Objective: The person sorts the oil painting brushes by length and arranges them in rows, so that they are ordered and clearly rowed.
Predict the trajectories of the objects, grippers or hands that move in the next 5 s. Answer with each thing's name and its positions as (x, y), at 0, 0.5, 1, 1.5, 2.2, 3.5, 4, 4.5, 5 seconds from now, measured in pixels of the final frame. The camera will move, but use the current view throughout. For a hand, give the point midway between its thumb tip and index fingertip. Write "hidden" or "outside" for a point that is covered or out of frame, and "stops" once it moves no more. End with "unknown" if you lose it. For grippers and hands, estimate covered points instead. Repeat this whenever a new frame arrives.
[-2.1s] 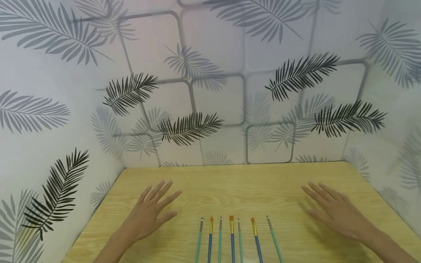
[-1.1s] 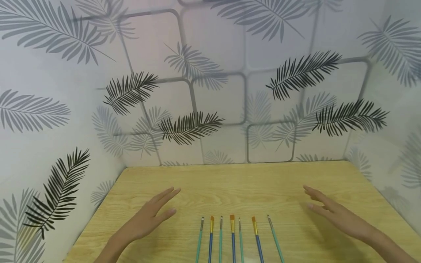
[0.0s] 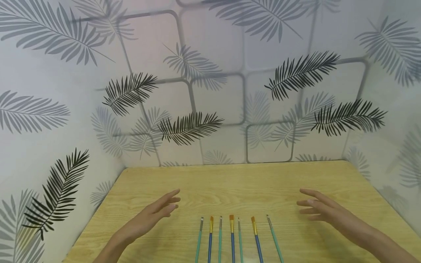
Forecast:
left hand: (180, 191) (181, 194) (182, 195) (188, 201) (193, 205) (200, 215) (201, 217) (202, 218) (205, 221)
right hand: (299, 189) (298, 190) (294, 193) (290, 198) (286, 201) (274, 211) (271, 212) (268, 214) (266, 218)

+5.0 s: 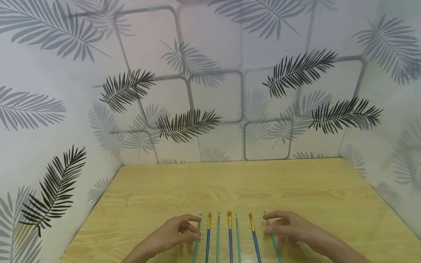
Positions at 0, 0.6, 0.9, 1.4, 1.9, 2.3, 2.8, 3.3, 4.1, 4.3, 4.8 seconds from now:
left hand: (202, 218) (204, 220) (204, 223) (203, 225) (205, 227) (206, 228) (208, 229) (208, 229) (209, 229) stops
right hand: (263, 215) (261, 219) (262, 220) (261, 222) (261, 224) (260, 224) (259, 224) (256, 224) (254, 232) (254, 232) (255, 238)

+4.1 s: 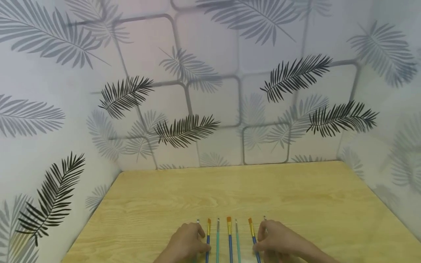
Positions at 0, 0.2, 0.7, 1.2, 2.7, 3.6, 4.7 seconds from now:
short blue paintbrush with gold ferrule: (209, 240) (209, 240) (209, 240) (210, 241) (204, 233) (202, 227) (207, 215)
short blue paintbrush with gold ferrule: (255, 241) (255, 241) (256, 241) (255, 243) (257, 232) (257, 226) (249, 215)
left hand: (209, 235) (209, 235) (211, 237) (212, 238) (207, 227) (205, 217) (211, 203)
right hand: (254, 237) (254, 237) (255, 243) (255, 243) (253, 225) (252, 212) (245, 202)

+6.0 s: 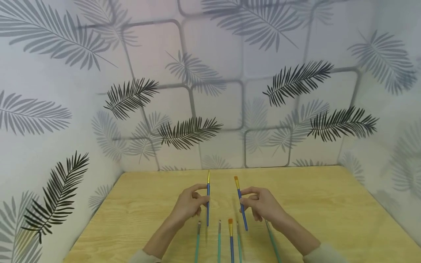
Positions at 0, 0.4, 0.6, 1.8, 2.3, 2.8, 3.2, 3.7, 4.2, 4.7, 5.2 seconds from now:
short blue paintbrush with gold ferrule: (209, 198) (207, 197) (207, 196) (204, 193) (206, 190) (206, 190) (206, 188) (205, 189) (206, 190) (208, 193) (209, 194)
short blue paintbrush with gold ferrule: (241, 203) (238, 201) (237, 201) (232, 193) (230, 190) (228, 191) (227, 189) (228, 188) (226, 189) (224, 191) (222, 193)
left hand: (211, 187) (210, 186) (209, 185) (207, 182) (208, 180) (208, 181) (207, 179) (206, 181) (207, 182) (209, 185) (211, 187)
right hand: (239, 192) (236, 191) (235, 190) (231, 184) (229, 183) (227, 183) (227, 181) (228, 181) (225, 182) (223, 183) (223, 188)

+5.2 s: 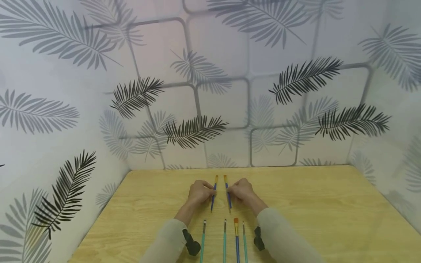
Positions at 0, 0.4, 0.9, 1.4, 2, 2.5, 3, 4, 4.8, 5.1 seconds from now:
left hand: (216, 186) (216, 186) (216, 187) (217, 187) (215, 185) (214, 181) (212, 180) (213, 183) (210, 192) (212, 195)
right hand: (228, 187) (227, 188) (227, 190) (228, 190) (229, 185) (232, 181) (237, 178) (237, 178) (237, 186) (238, 190)

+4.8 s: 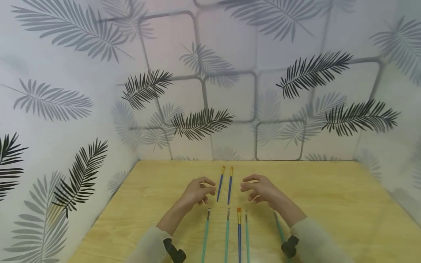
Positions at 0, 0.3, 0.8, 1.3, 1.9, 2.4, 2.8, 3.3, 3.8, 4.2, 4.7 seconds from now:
left hand: (215, 183) (217, 186) (220, 194) (222, 198) (223, 205) (226, 211) (227, 215) (227, 219) (228, 222) stops
right hand: (241, 178) (243, 182) (243, 187) (242, 190) (242, 197) (244, 202) (243, 206) (244, 209) (243, 216) (240, 218) (240, 224)

